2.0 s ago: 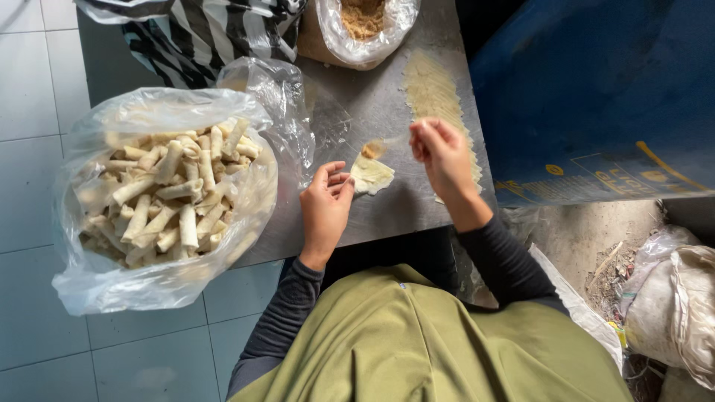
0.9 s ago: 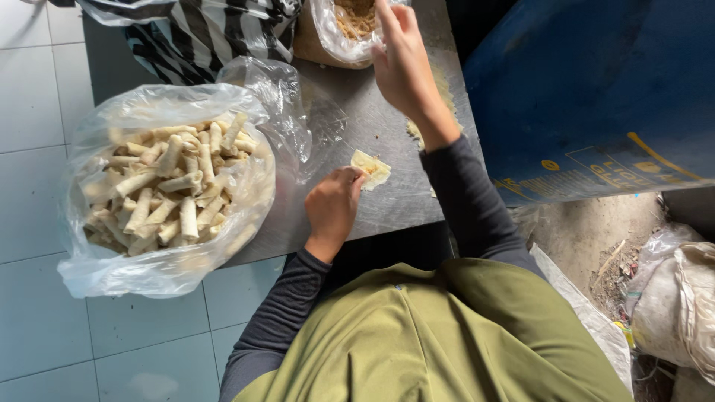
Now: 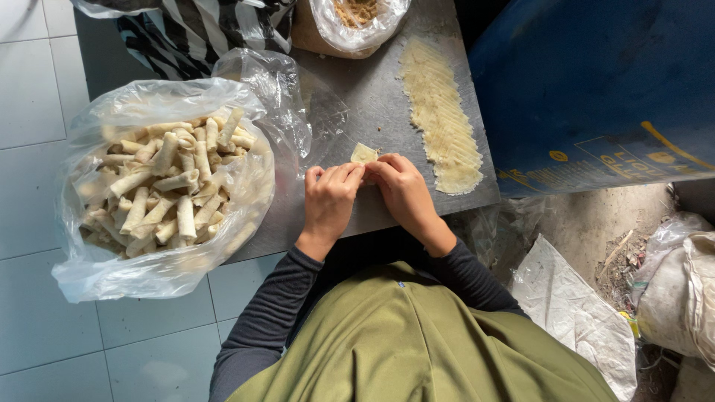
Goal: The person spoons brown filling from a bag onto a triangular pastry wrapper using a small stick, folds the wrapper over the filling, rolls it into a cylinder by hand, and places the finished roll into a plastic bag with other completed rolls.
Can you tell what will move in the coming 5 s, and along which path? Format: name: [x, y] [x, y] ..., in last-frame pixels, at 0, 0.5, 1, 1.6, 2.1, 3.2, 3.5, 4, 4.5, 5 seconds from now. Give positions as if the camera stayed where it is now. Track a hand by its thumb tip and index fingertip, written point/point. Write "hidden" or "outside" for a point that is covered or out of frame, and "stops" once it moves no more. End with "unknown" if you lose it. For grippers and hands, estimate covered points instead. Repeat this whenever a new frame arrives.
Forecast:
triangular pastry wrapper: [364, 159] [359, 155] [360, 151] [364, 163] [363, 150] [184, 162] stops
triangular pastry wrapper: hidden hidden hidden hidden hidden [440, 176] [481, 144] [386, 157] [392, 158] [394, 158]
left hand: [361, 180]/[362, 168] [353, 162]/[354, 154] [359, 157]/[352, 159] [361, 168]/[352, 167] [373, 156]/[359, 143] [433, 178]/[432, 172] [431, 186]/[437, 179] [369, 166]/[356, 158] [381, 172]/[367, 169] [377, 167]/[372, 161]
right hand: [372, 176]/[369, 165] [363, 162]/[372, 148] [362, 158]/[371, 150] [374, 164]/[377, 156] [406, 107]/[414, 96] [445, 185]/[449, 180] [488, 131]/[484, 127] [391, 146]/[393, 138] [355, 6]/outside outside

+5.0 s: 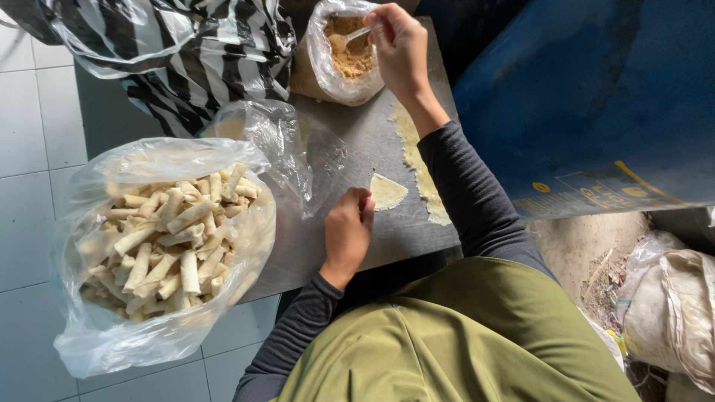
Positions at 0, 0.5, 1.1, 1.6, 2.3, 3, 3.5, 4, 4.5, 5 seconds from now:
small clear plastic spoon: [353, 36] [399, 96] [391, 200] [425, 132] hidden hidden hidden hidden hidden hidden
triangular pastry wrapper: [387, 192] [382, 194] [378, 191] [381, 191] [381, 190] [375, 186] [373, 183] [375, 181] [370, 179] [368, 177]
left hand: [370, 201]/[366, 194] [364, 202]/[358, 193] [360, 196]/[354, 187] [367, 196]/[364, 189] [374, 199]/[372, 187] [375, 196]/[372, 187] [371, 200]/[370, 195] [373, 193]/[370, 192] [365, 189]/[365, 189] [367, 180]/[364, 178]
right hand: [370, 17]/[367, 22] [447, 90]/[437, 92] [418, 209]/[414, 204] [464, 141]/[452, 135] [397, 192]/[399, 186] [387, 202]/[384, 190] [383, 199]/[379, 193] [383, 197]/[382, 193] [380, 194]/[381, 187] [373, 180]/[380, 176]

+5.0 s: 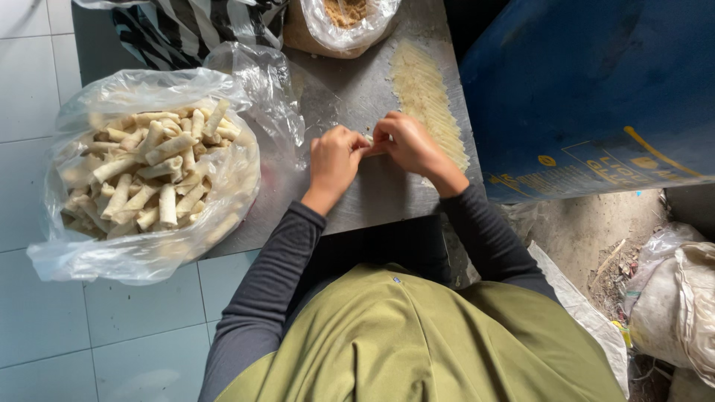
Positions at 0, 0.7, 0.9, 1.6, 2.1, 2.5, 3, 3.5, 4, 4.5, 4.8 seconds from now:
triangular pastry wrapper: [369, 145] [370, 145] [372, 160] [355, 132] hidden hidden hidden hidden hidden hidden hidden
triangular pastry wrapper: hidden hidden hidden hidden hidden [432, 175] [437, 180] [448, 173] [374, 151] stops
left hand: [368, 148]/[365, 146] [369, 149]/[366, 147] [370, 160]/[362, 160] [352, 139]/[341, 131] [191, 110]/[175, 83] [424, 181]/[426, 180] [426, 180]/[418, 176] [436, 180]/[433, 166] [363, 151]/[356, 140] [357, 160]/[350, 151] [359, 161]/[351, 153]
right hand: [374, 148]/[380, 144] [378, 147]/[378, 144] [377, 161]/[381, 156] [449, 140]/[451, 139] [447, 177]/[453, 164] [438, 182]/[438, 176] [454, 171]/[459, 165] [463, 172]/[466, 164] [387, 151]/[387, 144] [357, 33]/[353, 8] [358, 30]/[352, 9]

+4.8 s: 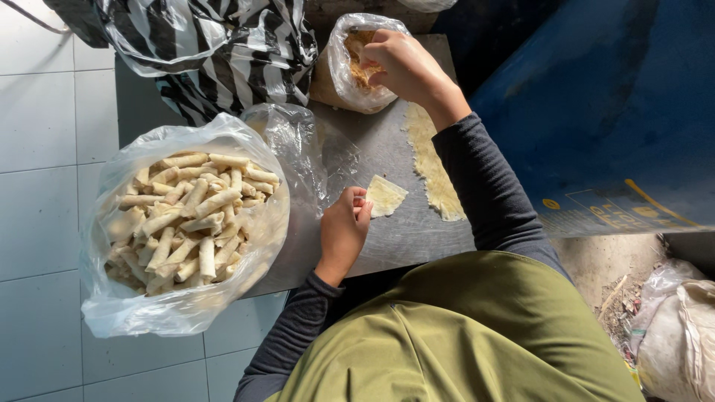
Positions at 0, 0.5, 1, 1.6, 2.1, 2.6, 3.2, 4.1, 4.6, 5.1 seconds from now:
small clear plastic spoon: [362, 56] [378, 55] [393, 53] [385, 195] [416, 165] hidden hidden hidden hidden hidden
triangular pastry wrapper: [385, 197] [384, 196] [382, 195] [379, 196] [379, 195] [383, 193] [373, 189] [370, 183] [368, 180] [372, 190]
left hand: [370, 201]/[363, 193] [368, 202]/[362, 194] [366, 202]/[360, 190] [362, 200]/[353, 187] [358, 201]/[357, 187] [379, 206]/[373, 201] [368, 205]/[369, 204] [368, 192]/[359, 188] [365, 184]/[357, 182] [368, 193]/[360, 193]
right hand: [371, 82]/[366, 64] [347, 38]/[350, 36] [430, 34]/[422, 38] [410, 193]/[406, 190] [446, 168]/[440, 166] [392, 171]/[398, 158] [380, 212]/[377, 199] [374, 193]/[380, 186] [371, 180]/[378, 175] [377, 188]/[381, 183]

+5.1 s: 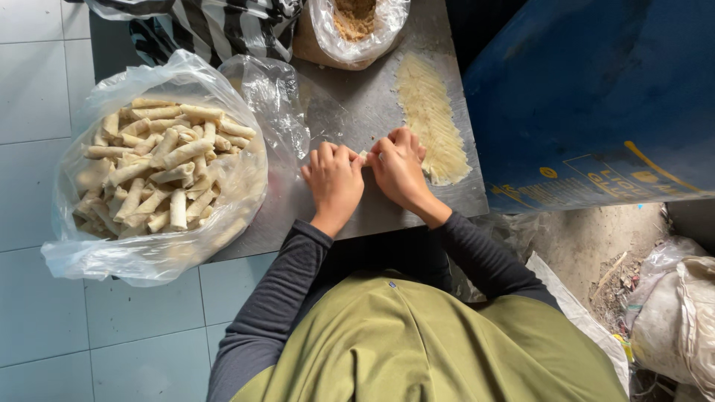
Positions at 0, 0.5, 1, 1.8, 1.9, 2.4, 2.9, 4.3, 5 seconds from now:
triangular pastry wrapper: [364, 157] [367, 140] [169, 104] [171, 121] stops
triangular pastry wrapper: hidden hidden hidden [427, 168] [427, 168] [443, 165] [393, 171] [389, 169] [396, 169]
left hand: [361, 162]/[353, 162] [373, 146]/[360, 138] [159, 96]/[148, 107] [419, 164]/[420, 162] [420, 162]/[422, 159] [402, 149]/[406, 150] [381, 172]/[370, 160] [380, 173]/[367, 156] [380, 168]/[372, 164]
right hand: [371, 156]/[375, 152] [418, 100]/[408, 103] [479, 142]/[471, 141] [426, 176]/[432, 172] [433, 168]/[438, 167] [434, 150]/[436, 147] [434, 106]/[436, 94] [405, 169]/[407, 160] [402, 96]/[414, 75]

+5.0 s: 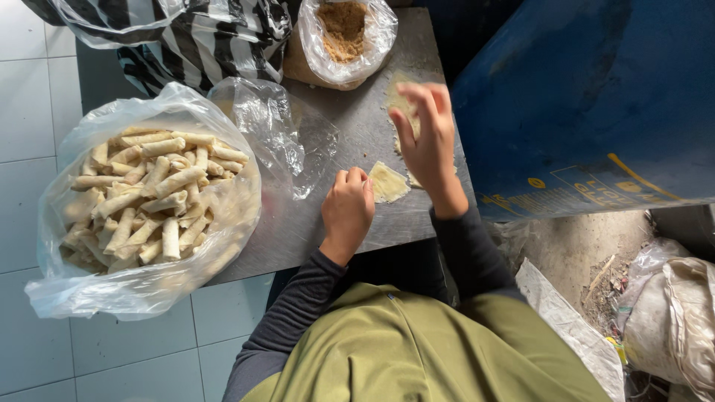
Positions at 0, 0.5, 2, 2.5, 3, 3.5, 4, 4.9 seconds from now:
small clear plastic spoon: hidden [337, 32] [399, 183] [415, 186] hidden hidden hidden hidden
left hand: [372, 182]/[364, 178] [375, 189]/[368, 186] [364, 183]/[361, 175] [363, 189]/[365, 177] [381, 189]/[376, 183] [378, 196]/[381, 189] [376, 196]/[378, 193] [372, 185]/[372, 183]
right hand: [391, 113]/[403, 93] [345, 40]/[345, 35] [429, 177]/[424, 174] [447, 188]/[442, 186] [374, 80]/[380, 56] [402, 184]/[405, 179] [395, 191]/[386, 181] [389, 188]/[384, 181]

